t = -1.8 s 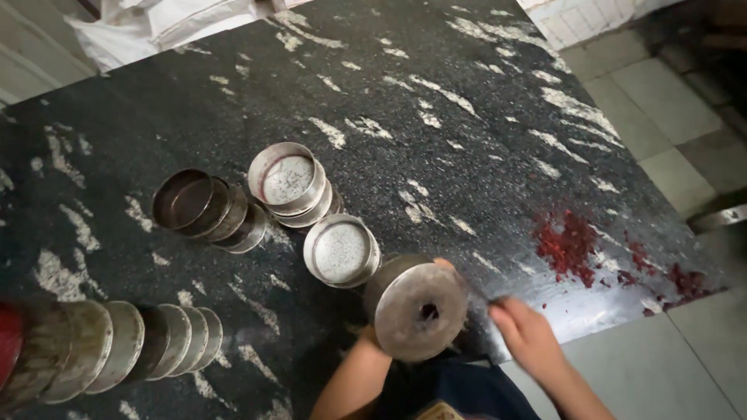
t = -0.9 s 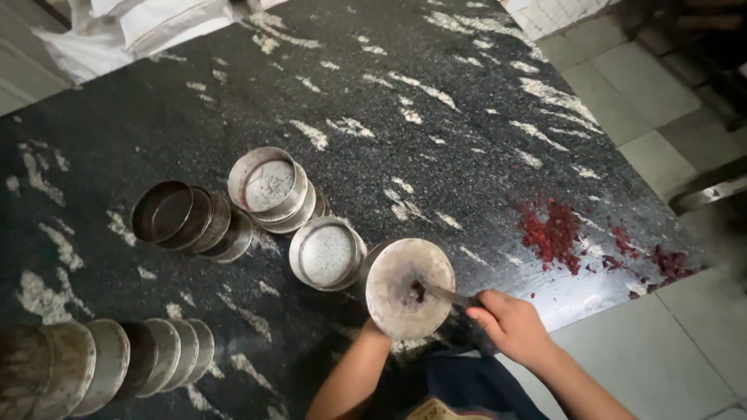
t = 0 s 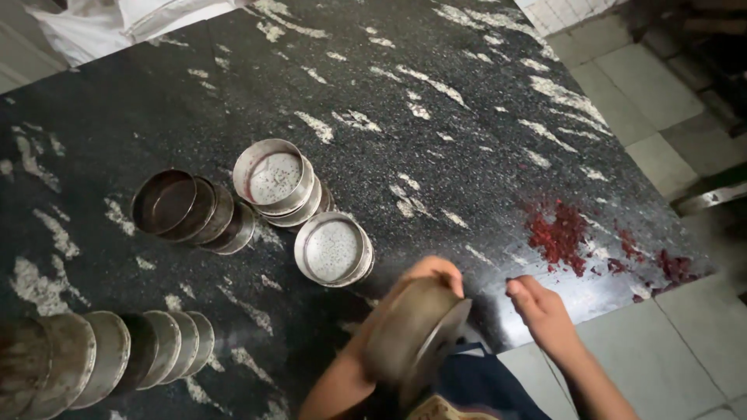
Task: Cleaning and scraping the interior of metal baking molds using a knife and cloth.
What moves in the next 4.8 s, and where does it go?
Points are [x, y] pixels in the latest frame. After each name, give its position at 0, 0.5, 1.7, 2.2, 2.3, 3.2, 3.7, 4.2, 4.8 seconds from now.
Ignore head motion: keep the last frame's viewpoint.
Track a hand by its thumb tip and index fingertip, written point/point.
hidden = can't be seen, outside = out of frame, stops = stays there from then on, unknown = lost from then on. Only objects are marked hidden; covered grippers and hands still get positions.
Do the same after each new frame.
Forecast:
dark round baking mold with a hole: [418, 336] [411, 304] [387, 279] [222, 266] [245, 247] [326, 244] [331, 242] [353, 232] [375, 203]
black-handled knife: [509, 280] [509, 286] [440, 329] [490, 292] [486, 291] [477, 318] [473, 318] [463, 312] [464, 295]
short stack of silver baking molds: [333, 249] [333, 249] [333, 249] [333, 249] [333, 249] [333, 249] [333, 249] [362, 267] [377, 241]
left hand: [431, 277]/[438, 261] [416, 248]/[426, 223] [285, 234]/[290, 213] [172, 269]/[161, 245] [202, 274]/[186, 250] [291, 252]/[291, 241] [287, 276]/[290, 272] [323, 272]/[330, 266] [352, 221]/[338, 218]
right hand: [514, 287]/[510, 299] [516, 292]/[508, 302] [453, 338]/[455, 334] [498, 301]/[495, 320] [494, 300]/[491, 320] [482, 318]/[482, 331] [478, 322]/[477, 334] [469, 317]/[474, 327] [464, 308]/[474, 313]

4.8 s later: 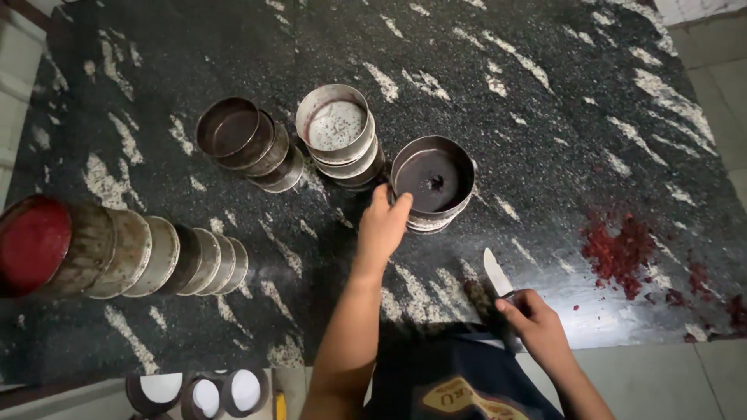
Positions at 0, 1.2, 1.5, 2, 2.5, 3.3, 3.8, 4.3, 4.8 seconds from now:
dark round baking mold with a hole: [433, 177] [496, 254] [503, 263] [526, 279] [515, 282] [500, 285] [514, 292] [510, 297] [512, 299]
black-handled knife: [504, 292] [513, 258] [483, 274] [501, 289] [518, 303] [509, 316] hidden hidden hidden
short stack of silver baking molds: [430, 222] [432, 196] stops
left hand: [405, 193]/[390, 185] [479, 291]/[450, 235] [475, 282]/[460, 225] [493, 313]/[488, 242] [492, 313]/[497, 263] [483, 313]/[493, 264] [491, 318]/[505, 264] [492, 315]/[506, 270] [499, 320]/[516, 279]
right hand: [501, 305]/[510, 312] [506, 271]/[497, 246] [490, 307]/[478, 271] [508, 283]/[502, 263] [521, 283]/[508, 274] [511, 293]/[501, 302] [510, 295]/[508, 293] [489, 311]/[491, 305] [489, 330]/[486, 319]

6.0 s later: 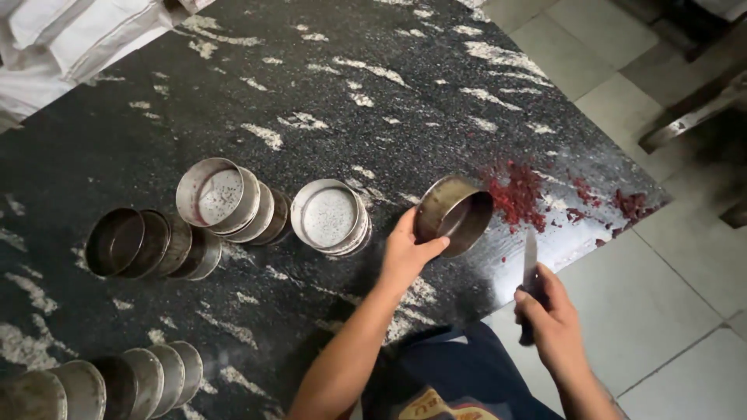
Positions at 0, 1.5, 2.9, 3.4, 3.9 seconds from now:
dark round baking mold with a hole: [454, 216] [345, 266] [392, 296] [395, 291] [397, 298]
black-handled knife: [530, 278] [492, 279] [433, 265] stops
left hand: [446, 240]/[434, 202] [340, 241]/[358, 222] [345, 316]/[371, 299] [348, 327]/[368, 306] [395, 273]/[406, 249]
right hand: [521, 295]/[533, 266] [487, 305]/[485, 294] [402, 294]/[427, 253] [402, 315]/[426, 246] [407, 314]/[431, 252]

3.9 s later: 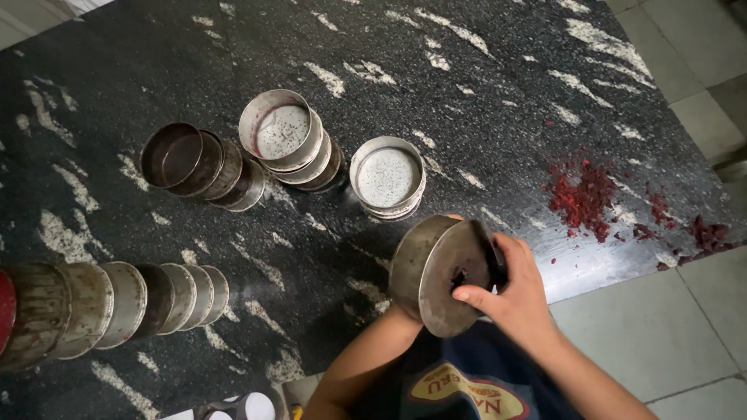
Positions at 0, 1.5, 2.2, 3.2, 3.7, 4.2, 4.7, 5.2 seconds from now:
dark round baking mold with a hole: [444, 275] [440, 286] [444, 298] [441, 302] [444, 307] [434, 305] [437, 303] [427, 295]
black-handled knife: [490, 252] [505, 272] [497, 322] [494, 331] [487, 329] [505, 328] [485, 324] [485, 312]
left hand: [446, 249]/[460, 227] [456, 259]/[461, 233] [446, 263]/[460, 240] [445, 260]/[455, 243] [462, 251]/[449, 241] [439, 237]/[425, 226] [448, 242]/[431, 225] [423, 229]/[408, 215]
right hand: [455, 295]/[491, 236] [522, 275]/[508, 260] [498, 339]/[511, 314] [497, 348]/[507, 329] [501, 334]/[501, 336] [525, 343]/[505, 332] [489, 344]/[492, 323] [494, 341]/[511, 318]

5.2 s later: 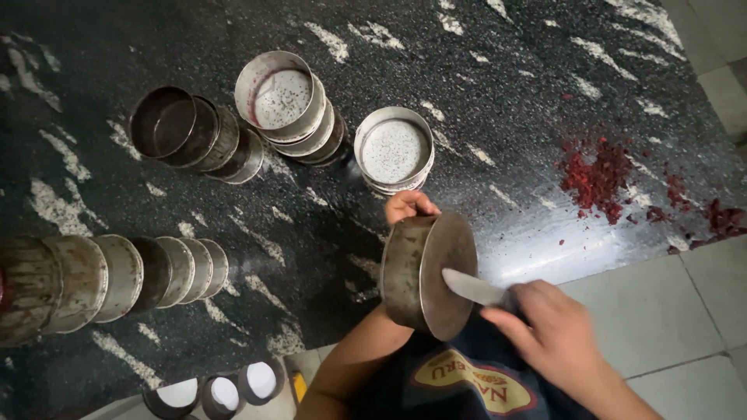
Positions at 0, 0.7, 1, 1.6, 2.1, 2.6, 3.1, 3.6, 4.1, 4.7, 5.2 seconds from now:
dark round baking mold with a hole: [430, 275] [427, 273] [428, 277] [421, 272] [426, 270] [360, 211] [395, 135] [401, 134] stops
black-handled knife: [490, 295] [479, 297] [482, 295] [494, 291] [478, 298] [537, 266] [534, 264] [534, 263] [452, 271] [482, 246] [495, 222]
left hand: [429, 208]/[414, 193] [429, 204]/[412, 191] [428, 204]/[414, 190] [422, 201]/[408, 187] [432, 209]/[417, 191] [344, 182]/[354, 172] [358, 150]/[364, 140] [329, 183]/[339, 174] [378, 194]/[454, 167] [401, 203]/[471, 180] [444, 234]/[485, 199]
right hand: [498, 324]/[516, 301] [486, 318]/[500, 301] [487, 315]/[501, 308] [492, 312]/[513, 305] [484, 314]/[499, 288] [527, 283]/[536, 269] [524, 282]/[533, 268] [520, 281]/[536, 274] [461, 282]/[464, 279] [493, 246]/[498, 253] [502, 232]/[513, 242]

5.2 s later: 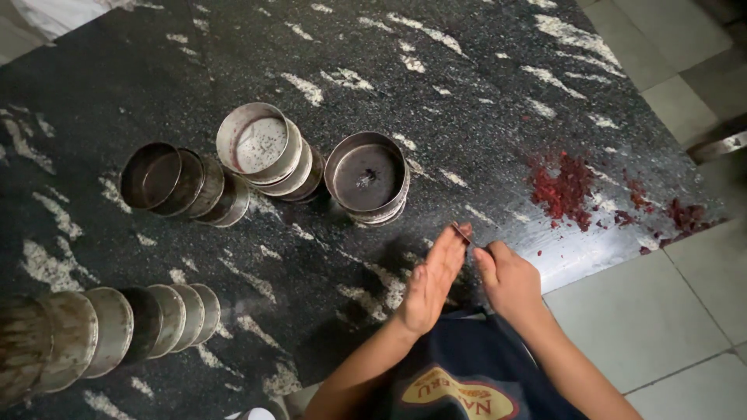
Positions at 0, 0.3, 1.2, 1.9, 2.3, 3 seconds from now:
black-handled knife: [469, 241] [468, 241] [464, 240] [483, 257] [469, 275] [487, 301]
left hand: [415, 266]/[454, 224] [437, 281]/[437, 219] [421, 277]/[442, 226] [406, 272]/[430, 216] [379, 264]/[457, 267] [419, 247]/[493, 334]
right hand: [477, 252]/[489, 259] [496, 251]/[494, 258] [475, 253]/[489, 264] [488, 256]/[501, 260] [486, 273]/[481, 288] [495, 302]/[512, 291]

